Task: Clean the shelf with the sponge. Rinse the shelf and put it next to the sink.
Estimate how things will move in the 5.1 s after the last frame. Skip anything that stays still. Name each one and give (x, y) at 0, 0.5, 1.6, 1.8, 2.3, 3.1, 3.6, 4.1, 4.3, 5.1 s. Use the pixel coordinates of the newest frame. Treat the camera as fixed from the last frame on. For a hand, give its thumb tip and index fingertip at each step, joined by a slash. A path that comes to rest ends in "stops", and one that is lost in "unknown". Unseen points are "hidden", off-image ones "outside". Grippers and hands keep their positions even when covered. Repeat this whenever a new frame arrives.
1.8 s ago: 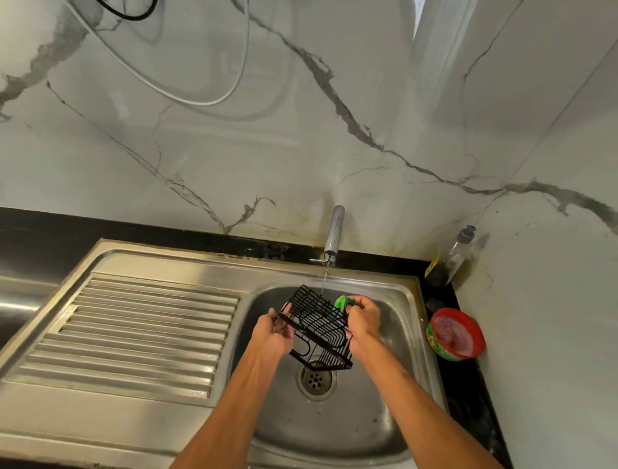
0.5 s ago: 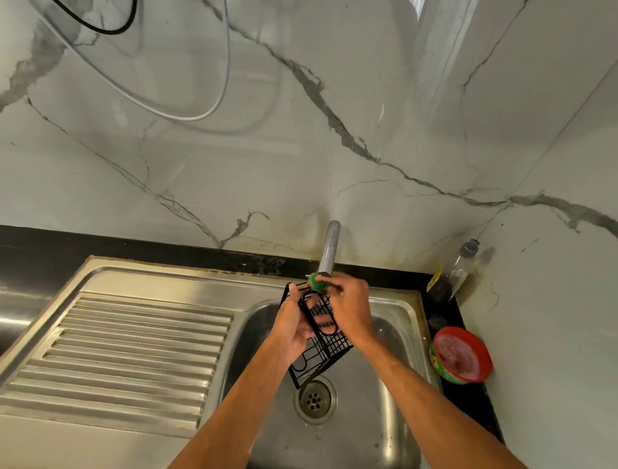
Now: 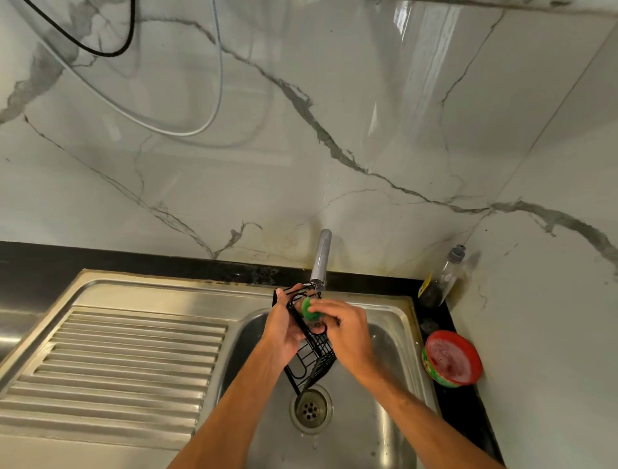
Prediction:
black wire shelf basket: (306, 341) (297, 338) (293, 344) (304, 354) (334, 374) (310, 347) (314, 343) (306, 342) (300, 340) (314, 343)
green sponge: (310, 309) (324, 298) (321, 303) (344, 314) (460, 353) (451, 359) stops
left hand: (280, 291)/(305, 288) (270, 293)/(289, 288) (284, 313)/(290, 303) (298, 318)/(305, 310) (335, 325)/(340, 331) (312, 290)/(305, 305) (287, 298)/(280, 309) (300, 304)/(288, 315) (283, 307)/(271, 321) (300, 288)/(310, 303)
right hand: (329, 317)/(312, 305) (332, 305)/(319, 290) (322, 306)/(314, 293) (341, 317)/(338, 302) (458, 357)/(455, 344) (306, 300)/(305, 308) (319, 307)/(317, 316) (313, 298)/(317, 309) (323, 296)/(329, 308) (305, 291)/(307, 307)

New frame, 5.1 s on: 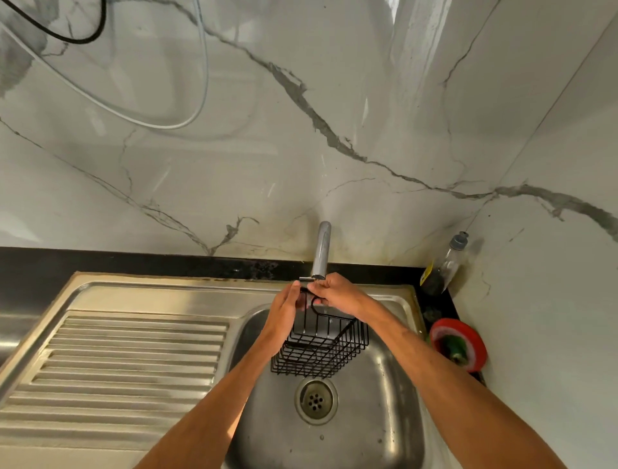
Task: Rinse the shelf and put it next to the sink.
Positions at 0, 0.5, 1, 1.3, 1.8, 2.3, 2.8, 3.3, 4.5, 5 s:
black wire shelf basket: (318, 338) (314, 336) (318, 324) (322, 342) (301, 361) (310, 378) (312, 368) (301, 358) (302, 345) (295, 352)
left hand: (301, 283)/(312, 297) (287, 284)/(289, 301) (294, 278)/(292, 303) (285, 296)/(286, 318) (280, 369)/(280, 385) (293, 298)/(294, 291) (290, 292)/(274, 291) (277, 292)/(262, 284) (288, 300)/(277, 297) (281, 306)/(267, 309)
right hand: (306, 286)/(309, 302) (326, 294)/(332, 306) (312, 279)/(313, 292) (343, 324)/(363, 319) (350, 324)/(342, 322) (323, 293)/(313, 287) (306, 283)/(302, 275) (301, 289)/(298, 291) (310, 300)/(302, 290) (298, 303)/(293, 299)

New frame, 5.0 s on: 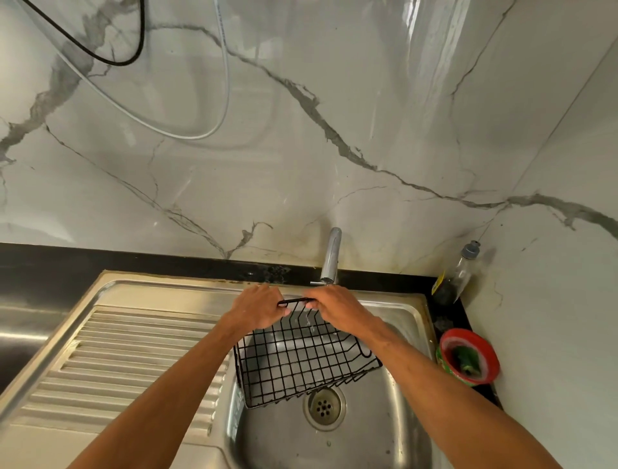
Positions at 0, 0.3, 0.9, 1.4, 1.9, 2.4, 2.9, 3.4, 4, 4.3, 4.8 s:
black wire shelf basket: (303, 353) (296, 357) (303, 359) (312, 381) (303, 362) (322, 365) (310, 343) (337, 323) (321, 325) (309, 321) (311, 324)
left hand: (291, 308)/(278, 310) (284, 314)/(267, 320) (301, 301)/(297, 297) (297, 300)/(308, 305) (278, 291)/(285, 295) (295, 329)/(293, 295) (277, 300)/(284, 276) (275, 321)/(283, 312) (264, 322)/(268, 309) (253, 324)/(255, 306) (262, 345)/(260, 331)
right hand: (307, 306)/(303, 301) (322, 303)/(322, 302) (327, 291)/(324, 289) (307, 305)/(307, 300) (330, 296)/(322, 286) (313, 291)/(307, 290) (322, 300)/(320, 279) (299, 317)/(322, 296) (324, 332)/(341, 303) (331, 330)/(330, 303) (345, 334)/(371, 319)

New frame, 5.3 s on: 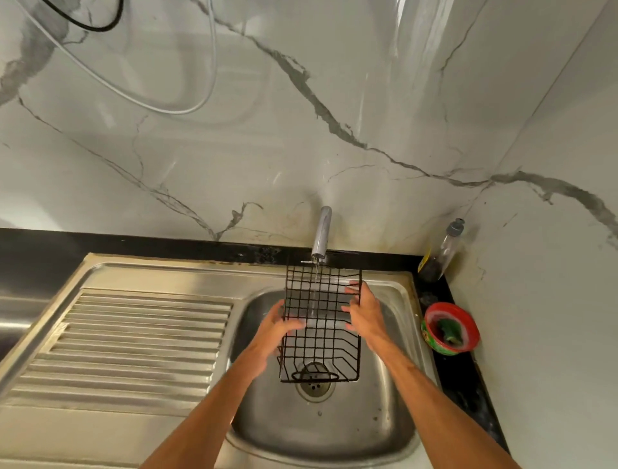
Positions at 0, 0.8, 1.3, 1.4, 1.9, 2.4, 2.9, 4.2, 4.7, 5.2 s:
black wire shelf basket: (322, 324) (331, 331) (325, 329) (323, 331) (319, 334) (317, 334) (321, 327) (294, 323) (289, 327) (270, 333)
left hand: (308, 327)/(297, 305) (303, 309)/(289, 295) (295, 306)/(284, 292) (295, 308)/(281, 295) (333, 342)/(295, 290) (276, 310)/(277, 319) (308, 306)/(284, 289) (293, 304)/(259, 287) (289, 309)/(252, 290) (254, 321)/(230, 305)
right hand: (349, 304)/(344, 286) (298, 327)/(300, 291) (302, 333)/(302, 299) (296, 345)/(289, 311) (311, 306)/(305, 309) (352, 305)/(345, 310) (354, 283)/(345, 283) (307, 325)/(308, 294) (312, 316)/(315, 288) (318, 280)/(314, 260)

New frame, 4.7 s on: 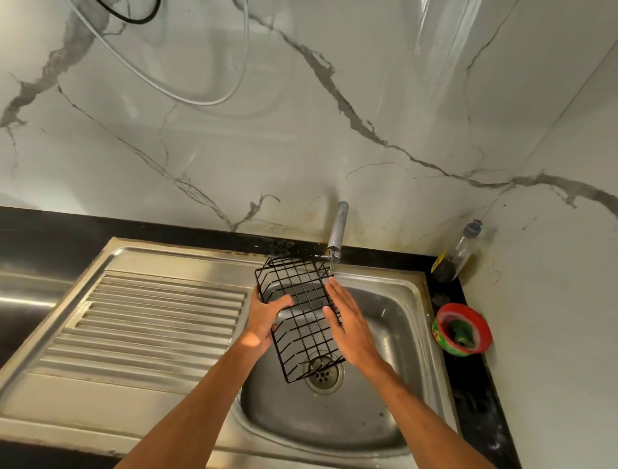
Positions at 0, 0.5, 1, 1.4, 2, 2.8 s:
black wire shelf basket: (301, 317) (283, 322) (285, 306) (291, 309) (207, 322) (156, 321)
chrome faucet lever: (321, 257) (321, 257) (328, 249) (333, 256) stops
left hand: (302, 299)/(266, 279) (268, 309)/(244, 293) (268, 296)/(248, 277) (275, 297)/(253, 278) (186, 298)/(190, 296) (141, 297)/(137, 289)
right hand: (324, 307)/(328, 281) (332, 274)/(328, 254) (330, 260)/(332, 249) (340, 268)/(342, 267) (226, 294)/(256, 272) (168, 302)/(204, 291)

